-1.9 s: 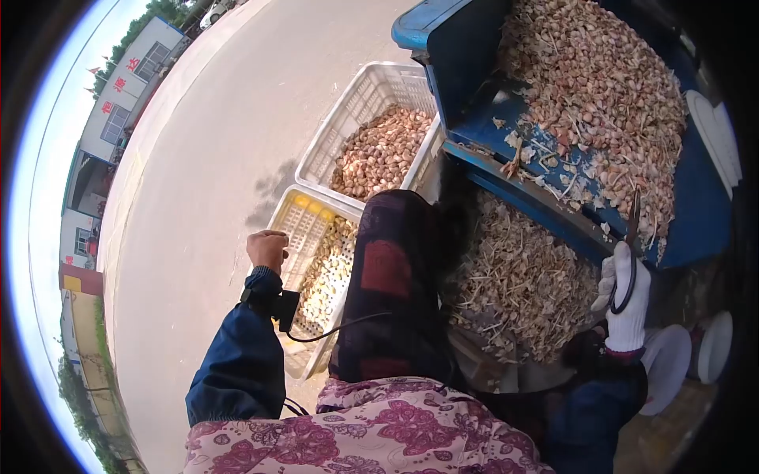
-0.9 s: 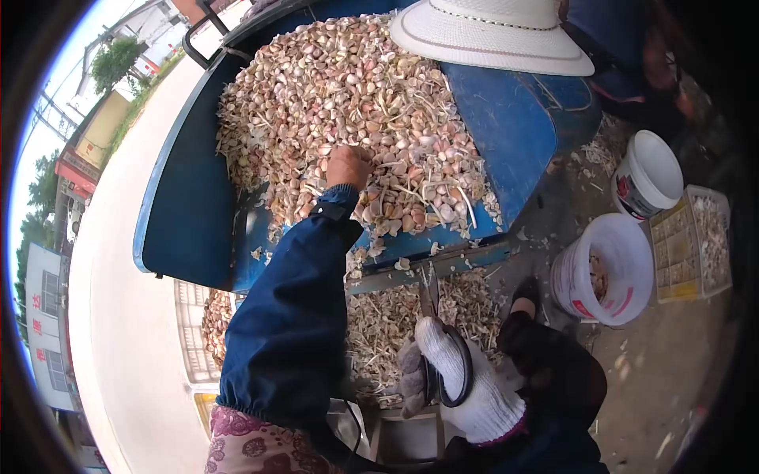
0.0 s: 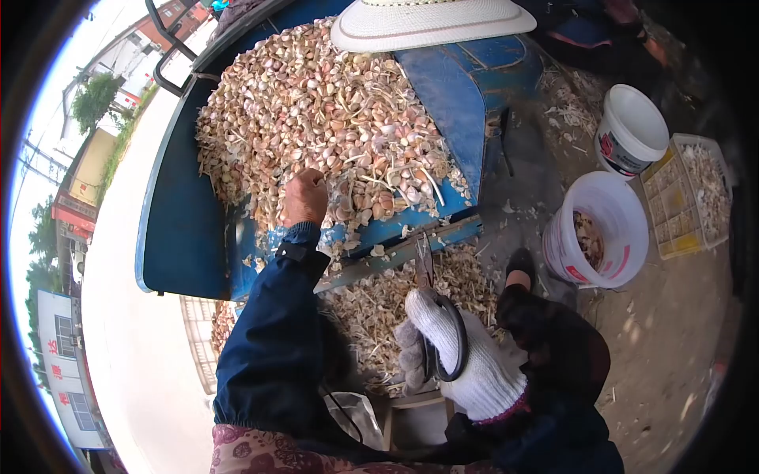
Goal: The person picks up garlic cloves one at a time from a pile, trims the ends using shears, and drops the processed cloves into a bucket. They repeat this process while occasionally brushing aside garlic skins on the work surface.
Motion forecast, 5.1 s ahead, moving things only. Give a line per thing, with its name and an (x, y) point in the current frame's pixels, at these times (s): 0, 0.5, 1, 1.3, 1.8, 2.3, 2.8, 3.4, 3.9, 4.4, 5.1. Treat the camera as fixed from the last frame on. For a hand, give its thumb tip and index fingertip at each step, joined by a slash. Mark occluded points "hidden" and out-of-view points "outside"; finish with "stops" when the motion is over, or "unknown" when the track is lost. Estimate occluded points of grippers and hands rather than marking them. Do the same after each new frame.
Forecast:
black metal shears: (432, 296) (477, 296) (449, 282) (431, 284) (450, 281) (444, 280) (416, 278) (359, 306) (352, 303) (370, 308) (397, 288)
garlic clove: hidden hidden hidden hidden hidden hidden (304, 216) (303, 268) (305, 273) (313, 275) hidden
left hand: (319, 182)/(320, 176) (519, 200)/(521, 180) (321, 194)/(327, 188) (324, 199)/(322, 197) (299, 171)/(305, 180) (329, 187)/(323, 185) (298, 206)/(310, 211) (296, 268)/(314, 259) (312, 282)/(310, 271) (318, 283)/(323, 273) (306, 210)/(313, 202)
right hand: (420, 299)/(411, 332) (456, 286)/(446, 312) (432, 276)/(420, 298) (414, 283)/(406, 305) (435, 282)/(427, 300) (430, 283)/(419, 306) (404, 281)/(396, 319) (326, 343)/(376, 327) (334, 348)/(385, 319) (341, 322)/(366, 339) (371, 310)/(391, 323)

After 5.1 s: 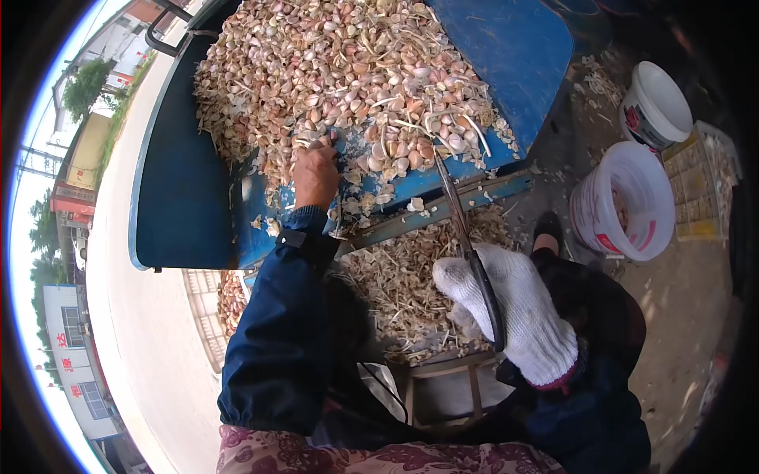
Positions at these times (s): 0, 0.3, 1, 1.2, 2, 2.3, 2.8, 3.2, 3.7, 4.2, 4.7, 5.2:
black metal shears: (467, 249) (470, 252) (475, 254) (483, 251) (488, 253) (446, 260) (406, 265) (426, 254) (432, 243) (440, 251) (450, 250) (436, 257)
garlic clove: hidden hidden hidden hidden hidden (318, 181) (341, 209) (321, 217) hidden hidden hidden hidden
left hand: (327, 160)/(335, 151) (322, 160)/(327, 155) (322, 174)/(325, 167) (292, 158)/(293, 167) (316, 160)/(315, 164) (304, 174)/(317, 170) (329, 202)/(339, 203) (308, 209)/(325, 200) (284, 177)/(284, 182) (318, 165)/(313, 166) (323, 151)/(324, 145) (330, 171)/(335, 161)
right hand: (439, 278)/(455, 292) (440, 287)/(458, 294) (442, 286)/(456, 293) (447, 284)/(461, 294) (448, 280)/(464, 286) (410, 290)/(463, 289) (384, 309)/(437, 285) (403, 264)/(415, 302) (415, 254)/(420, 290) (409, 264)/(438, 307) (415, 267)/(448, 307) (402, 292)/(449, 288)

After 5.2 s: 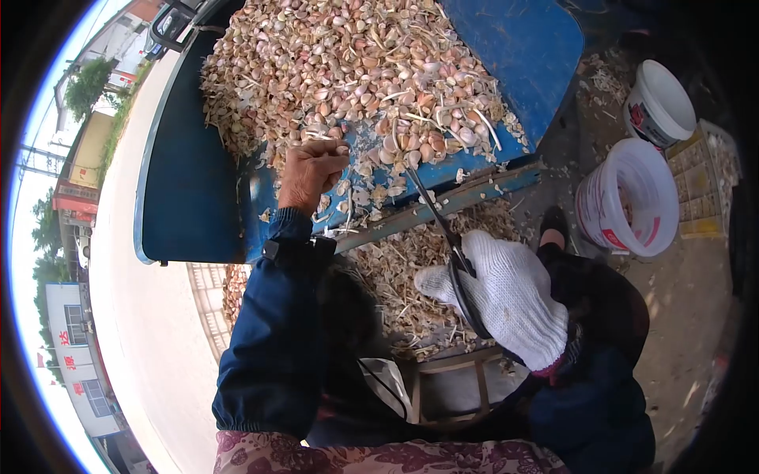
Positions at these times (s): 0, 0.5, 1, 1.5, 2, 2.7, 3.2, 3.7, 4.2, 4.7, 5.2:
black metal shears: (454, 245) (429, 256) (434, 279) (425, 241) (545, 265) hidden hidden hidden hidden (568, 205) (528, 219)
garlic clove: (340, 149) (366, 204) (368, 213) hidden hidden hidden hidden hidden hidden hidden hidden
left hand: (343, 163)/(346, 153) (367, 221)/(373, 195) (367, 232)/(375, 209) (397, 229)/(409, 209) (427, 332)/(428, 329) (431, 327)/(430, 329) (411, 337)/(410, 338) (427, 335)/(427, 339) (428, 341)/(428, 341) (426, 321)/(425, 321) (252, 284)/(237, 277)
right hand: (421, 280)/(466, 277) (409, 301)/(469, 280) (404, 312)/(458, 303) (407, 248)/(390, 250) (499, 236)/(506, 263) unknown

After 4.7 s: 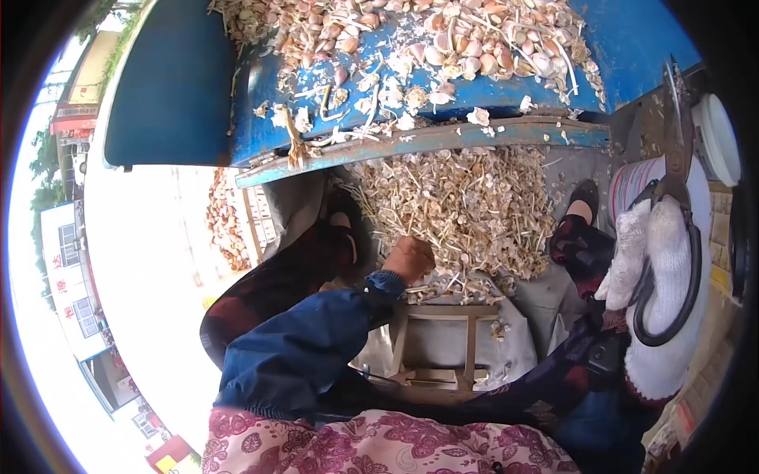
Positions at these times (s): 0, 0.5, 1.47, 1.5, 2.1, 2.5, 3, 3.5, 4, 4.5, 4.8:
black metal shears: (676, 199) (698, 210) (562, 91) (553, 99) (440, 175) (459, 197) (537, 164) (540, 173) (463, 160) (470, 175) (515, 152)
garlic clove: hidden hidden hidden hidden (359, 103) (383, 116) hidden hidden hidden hidden hidden
garlic clove: hidden hidden hidden hidden hidden hidden hidden hidden (385, 75) (397, 90) (387, 93)
left hand: (433, 265)/(432, 265) (233, 193)/(216, 184) (340, 76)/(336, 69) (339, 78)/(335, 70) (357, 110)/(334, 28) (372, 130)/(360, 50) (327, 47)/(334, 42) (357, 51)/(360, 47) (363, 72)/(375, 62) (387, 88)/(397, 75) (375, 85)/(387, 79)
right hand: (659, 201)/(629, 209) (668, 191)/(645, 233) (507, 94)/(537, 152) (500, 101)/(531, 158) (406, 237)/(493, 205) (420, 232)/(485, 221) (517, 173)/(518, 238) (499, 188)/(500, 238) (415, 221)/(497, 213) (432, 223)/(504, 219) (521, 132)/(467, 193)

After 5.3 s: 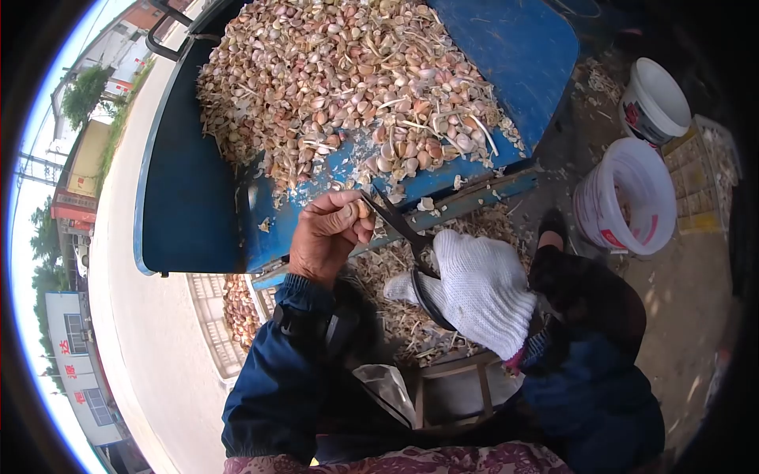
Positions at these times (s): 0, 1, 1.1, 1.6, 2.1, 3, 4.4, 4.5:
black metal shears: (417, 245) (444, 227) (453, 218) (467, 218) (444, 239) (421, 251) (484, 225) (478, 228)
left hand: (348, 204)/(358, 194) (326, 195)/(322, 202) (310, 174)/(311, 179) (339, 143)/(346, 140) (334, 162)/(339, 150) (376, 229)/(384, 214) (352, 147)/(348, 152) (346, 154)/(344, 156)
right hand: (398, 289)/(450, 265) (414, 245)/(425, 262) (425, 233)/(428, 259) (433, 234)/(454, 262) (419, 259)/(458, 283) (411, 291)/(458, 264) (458, 237)/(459, 263) (451, 246)/(461, 267)

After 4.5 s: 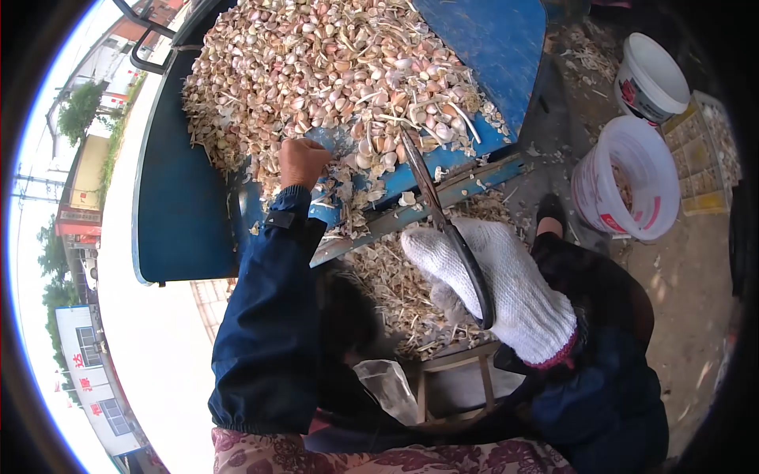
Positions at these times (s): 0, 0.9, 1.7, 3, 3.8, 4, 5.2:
black metal shears: (445, 225) (379, 264) (413, 237) (366, 285) (386, 283) (380, 293) (371, 285)
garlic piece with dry stalk: hidden hidden (281, 226) (280, 243) hidden hidden hidden
left hand: (326, 153)/(324, 155) (312, 235)/(305, 222) (222, 312)/(217, 309) (318, 245)/(313, 239) (290, 244)/(289, 239) (286, 205)/(283, 214) (286, 215)/(288, 204)
right hand: (413, 247)/(430, 267) (363, 310)/(413, 278) (376, 260)/(424, 266) (347, 315)/(396, 302) (369, 284)/(391, 322) (362, 305)/(385, 329) (352, 303)/(384, 328)

